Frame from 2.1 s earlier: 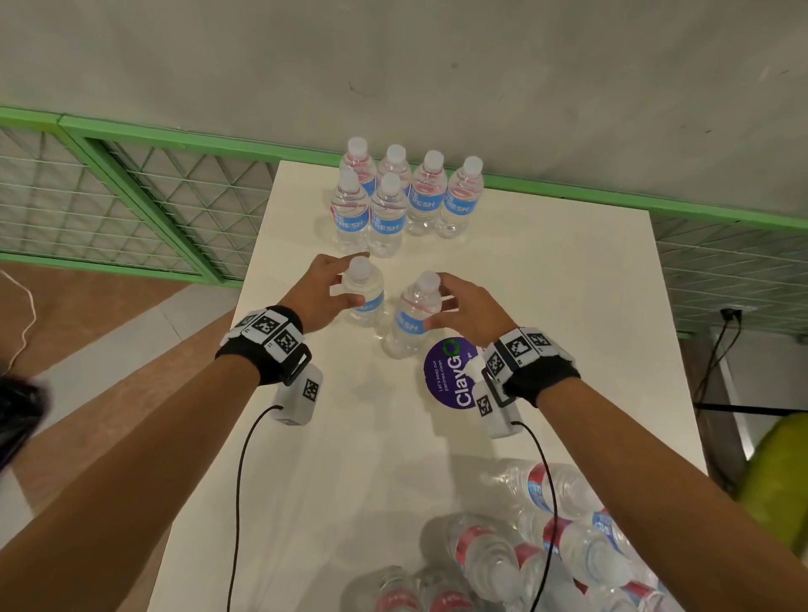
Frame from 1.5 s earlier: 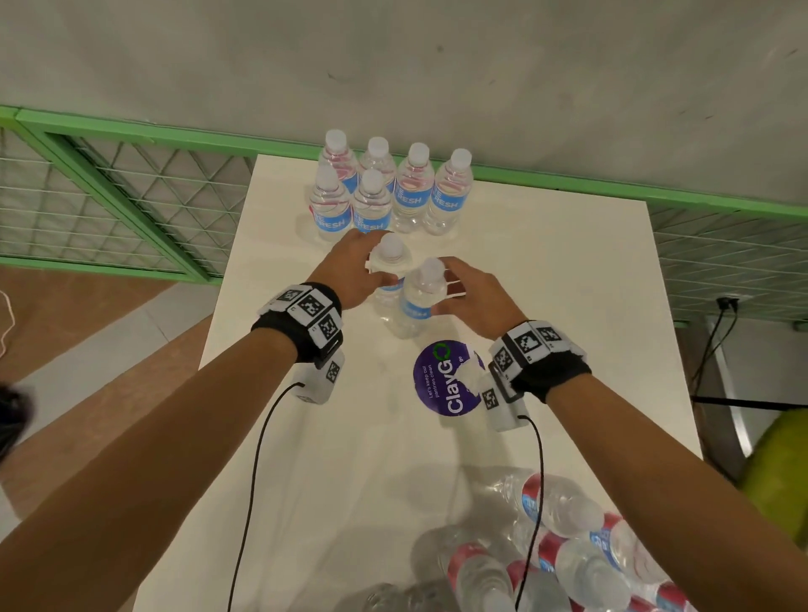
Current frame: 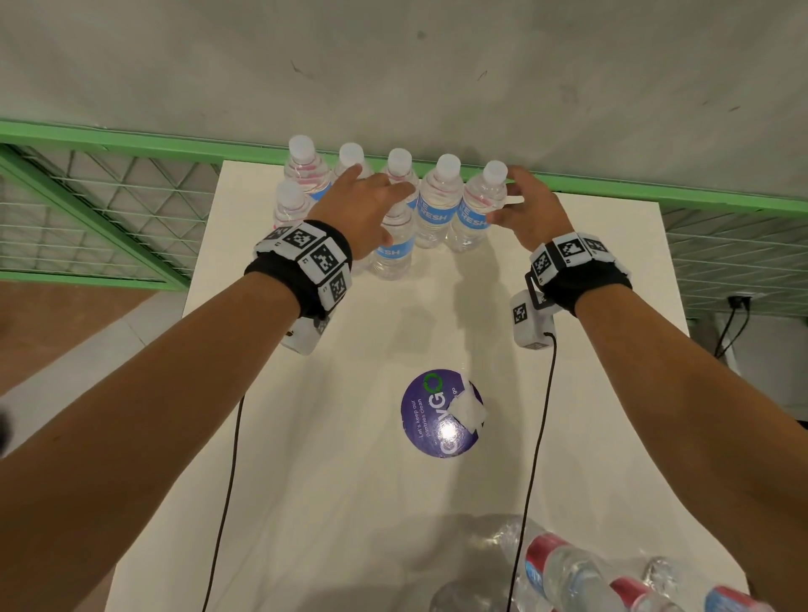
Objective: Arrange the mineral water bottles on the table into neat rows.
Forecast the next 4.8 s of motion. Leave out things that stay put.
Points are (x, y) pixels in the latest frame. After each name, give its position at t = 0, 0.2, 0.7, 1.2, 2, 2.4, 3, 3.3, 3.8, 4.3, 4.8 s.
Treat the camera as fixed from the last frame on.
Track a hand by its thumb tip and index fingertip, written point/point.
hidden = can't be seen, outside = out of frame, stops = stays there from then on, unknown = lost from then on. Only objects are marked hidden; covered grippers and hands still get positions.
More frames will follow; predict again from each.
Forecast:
small clear water bottle: (394, 244) (394, 244) (393, 244) (391, 243) (389, 222) stops
small clear water bottle: outside outside outside outside outside outside outside (356, 499) (382, 398) (432, 287) (441, 266)
small clear water bottle: outside outside outside outside outside outside outside (449, 528) (477, 412) (518, 296) (516, 268)
left hand: (387, 234)/(408, 183) (391, 235)/(407, 184) (398, 232)/(403, 185) (393, 232)/(401, 185) (400, 359)/(411, 340) outside outside (370, 556)/(370, 487) (391, 440)/(397, 378) (438, 299)/(450, 253) (444, 263)/(457, 227)
right hand: (486, 220)/(494, 177) (487, 220)/(494, 177) (487, 221)/(492, 178) (486, 222)/(491, 178) (492, 292)/(495, 255) outside outside (457, 567)/(448, 518) (488, 433)/(481, 386) (530, 317)/(527, 269) (524, 283)/(536, 238)

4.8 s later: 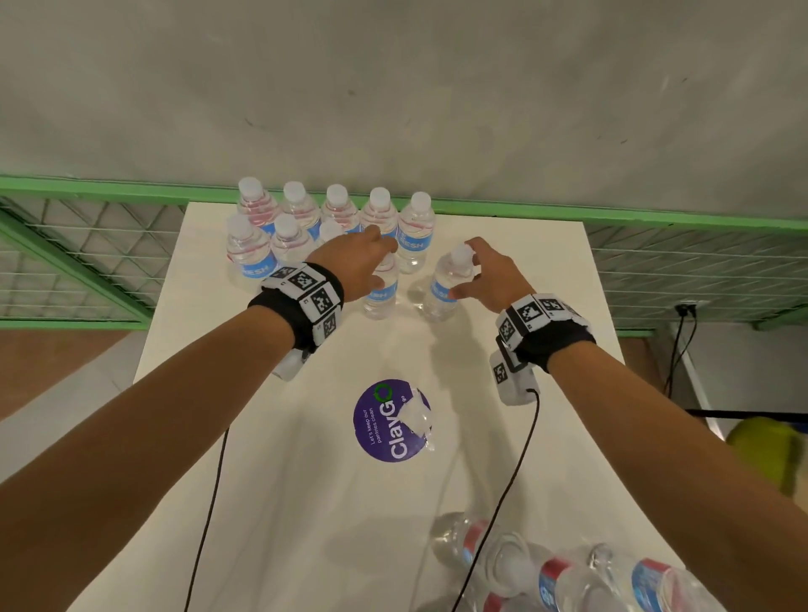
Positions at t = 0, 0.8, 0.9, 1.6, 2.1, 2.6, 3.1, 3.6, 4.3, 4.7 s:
small clear water bottle: (381, 284) (378, 265) stops
small clear water bottle: (448, 283) (450, 238) (450, 238) (450, 238) (450, 238) (453, 230) stops
small clear water bottle: outside outside outside outside outside outside outside outside (239, 530) (247, 486)
small clear water bottle: hidden hidden hidden hidden hidden hidden outside outside (351, 509) (358, 468)
left hand: (379, 280)/(390, 248) (376, 257)/(392, 216) (377, 257)/(393, 215) (376, 260)/(385, 212) (369, 257)/(372, 215) (350, 272)/(356, 228) outside outside (259, 552)/(229, 504) (255, 508)/(245, 455)
right hand: (451, 294)/(461, 255) (455, 246)/(461, 212) (456, 246)/(461, 212) (453, 249)/(464, 213) (451, 244)/(463, 215) (463, 244)/(499, 207) (469, 327)/(474, 301) outside (378, 557)/(340, 546) (357, 493)/(343, 471)

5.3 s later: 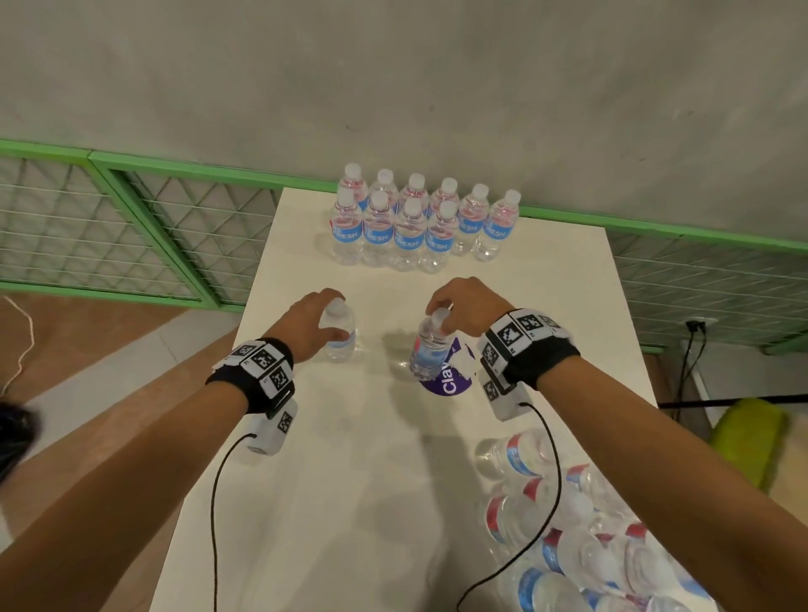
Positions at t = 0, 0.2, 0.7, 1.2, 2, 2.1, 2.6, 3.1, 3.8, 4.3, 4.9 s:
small clear water bottle: (337, 329) (330, 305) (339, 279) (340, 256) (339, 248) (339, 247) (339, 246) (340, 247) (345, 253) stops
small clear water bottle: (432, 344) (432, 316) (446, 291) (467, 255) (472, 242) stops
small clear water bottle: hidden hidden hidden hidden hidden hidden hidden hidden (517, 524) (490, 494) (379, 327)
small clear water bottle: (519, 454) (519, 454) (519, 454) (519, 454) (519, 454) (519, 454) (519, 454) (519, 454) (519, 454) (526, 443) (437, 335)
left hand: (345, 334)/(341, 302) (339, 314)/(333, 279) (339, 289)/(338, 254) (337, 263)/(337, 230) (333, 250)/(337, 222) (332, 250)/(337, 221) (339, 241)/(339, 223) (341, 245)/(339, 219) (488, 443)/(494, 426) (501, 510)/(503, 470) (390, 330)/(385, 303)
right hand: (447, 325)/(429, 312) (447, 302)/(434, 285) (455, 295)/(448, 265) (472, 257)/(481, 227) (476, 243)/(487, 222) (476, 243)/(487, 221) (474, 244)/(486, 221) (470, 247)/(493, 217) (525, 386)/(530, 364) (544, 452)/(539, 432) (448, 333)/(442, 317)

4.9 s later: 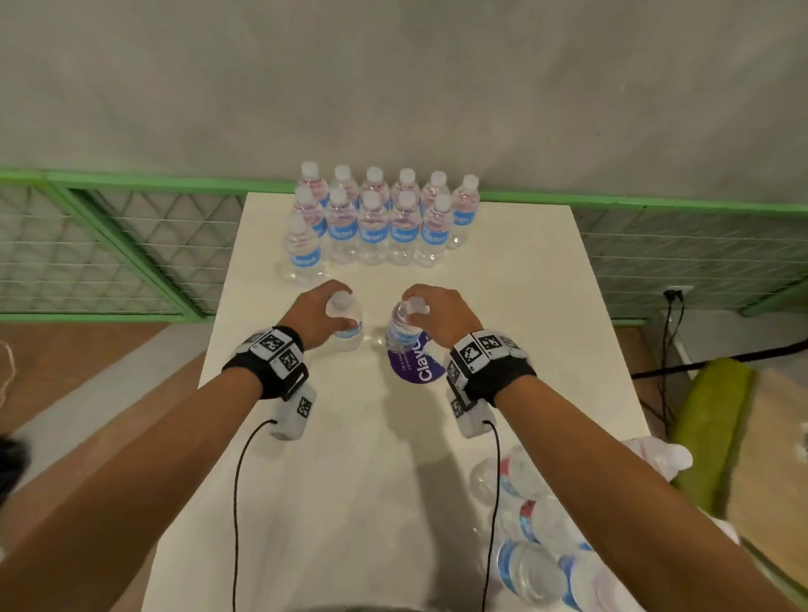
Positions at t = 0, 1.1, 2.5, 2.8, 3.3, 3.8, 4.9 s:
small clear water bottle: (345, 321) (347, 263) (337, 250) stops
small clear water bottle: (405, 324) (443, 277) (465, 233) stops
small clear water bottle: hidden hidden hidden hidden hidden (535, 486) (370, 291)
small clear water bottle: hidden hidden hidden hidden hidden (577, 464) (422, 293)
left hand: (355, 323)/(350, 296) (346, 258)/(349, 228) (336, 239)/(341, 213) (336, 239)/(338, 214) (388, 292)/(396, 272) (546, 511)/(561, 463) (379, 296)/(373, 270)
right hand: (411, 320)/(406, 305) (452, 284)/(449, 252) (466, 237)/(474, 211) (466, 236)/(475, 210) (493, 232)/(504, 219) (568, 460)/(570, 432) (423, 290)/(424, 265)

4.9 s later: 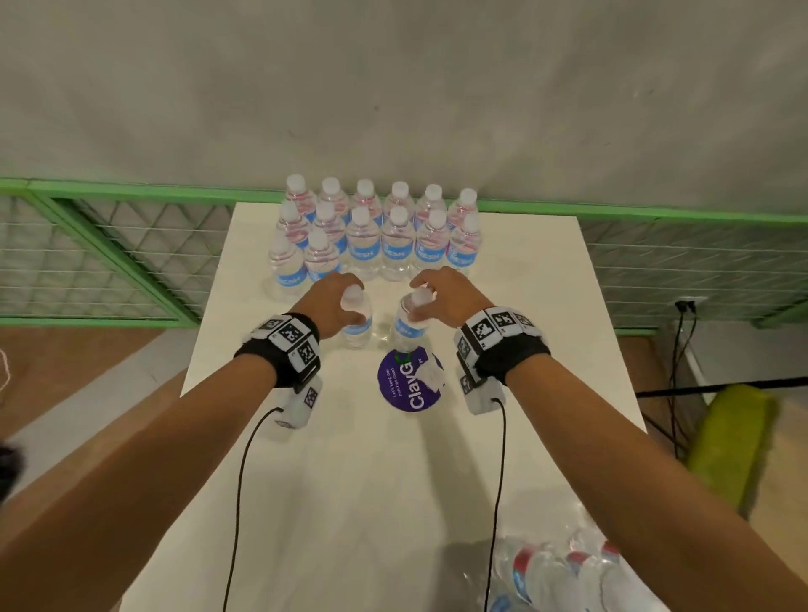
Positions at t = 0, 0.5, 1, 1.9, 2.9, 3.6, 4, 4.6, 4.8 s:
small clear water bottle: (356, 315) (336, 317) (292, 305) (280, 294) (278, 296) (277, 294) (277, 295) (284, 303) (284, 303)
small clear water bottle: (412, 319) (391, 311) (369, 289) (361, 270) stops
left hand: (365, 321)/(361, 292) (344, 324)/(343, 293) (297, 311)/(292, 277) (286, 306)/(269, 258) (277, 292)/(269, 273) (278, 292)/(267, 273) (278, 292)/(268, 274) (270, 301)/(253, 279) (347, 383)/(346, 364)
right hand: (412, 317)/(415, 288) (390, 325)/(390, 283) (368, 303)/(379, 265) (357, 281)/(372, 252) (359, 280)/(372, 250) (358, 280)/(372, 250) (356, 278)/(369, 252) (388, 283)/(406, 262) (470, 337)/(473, 317)

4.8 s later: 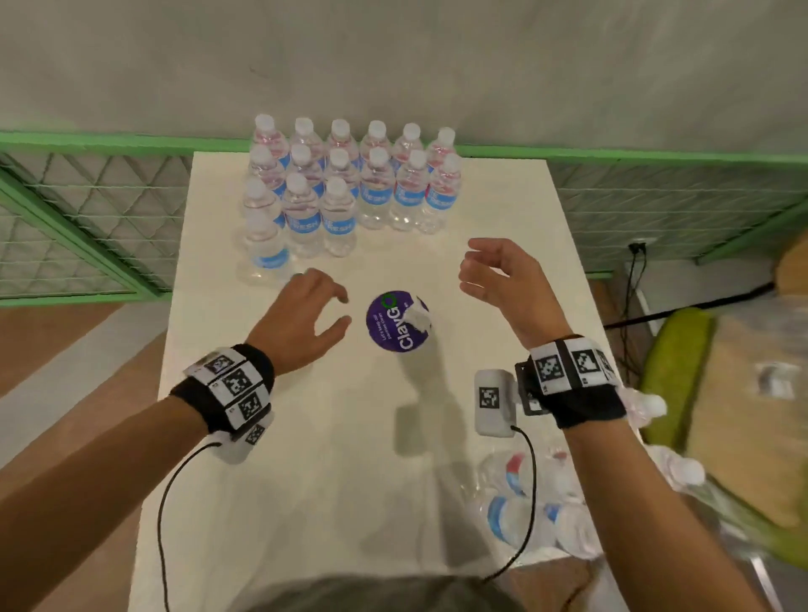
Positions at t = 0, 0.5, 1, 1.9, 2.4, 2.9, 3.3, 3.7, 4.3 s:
small clear water bottle: (515, 519) (547, 549) (420, 424) (320, 260) (316, 254) (312, 241) (309, 233) stops
small clear water bottle: (515, 473) (572, 502) (504, 451) (370, 260) (366, 251) (376, 224) (372, 213) stops
left hand: (346, 318)/(342, 302) (536, 572)/(562, 527) (426, 407)/(422, 381) (336, 266)/(320, 236) (313, 263)/(318, 230) (309, 245)/(316, 214) (309, 235)/(312, 209) (305, 235)/(303, 212) (307, 237)/(303, 211)
right hand: (463, 263)/(464, 245) (550, 485)/(547, 466) (501, 422)/(492, 410) (370, 282)/(372, 241) (364, 263)/(370, 229) (381, 235)/(382, 200) (380, 226)/(383, 195) stops

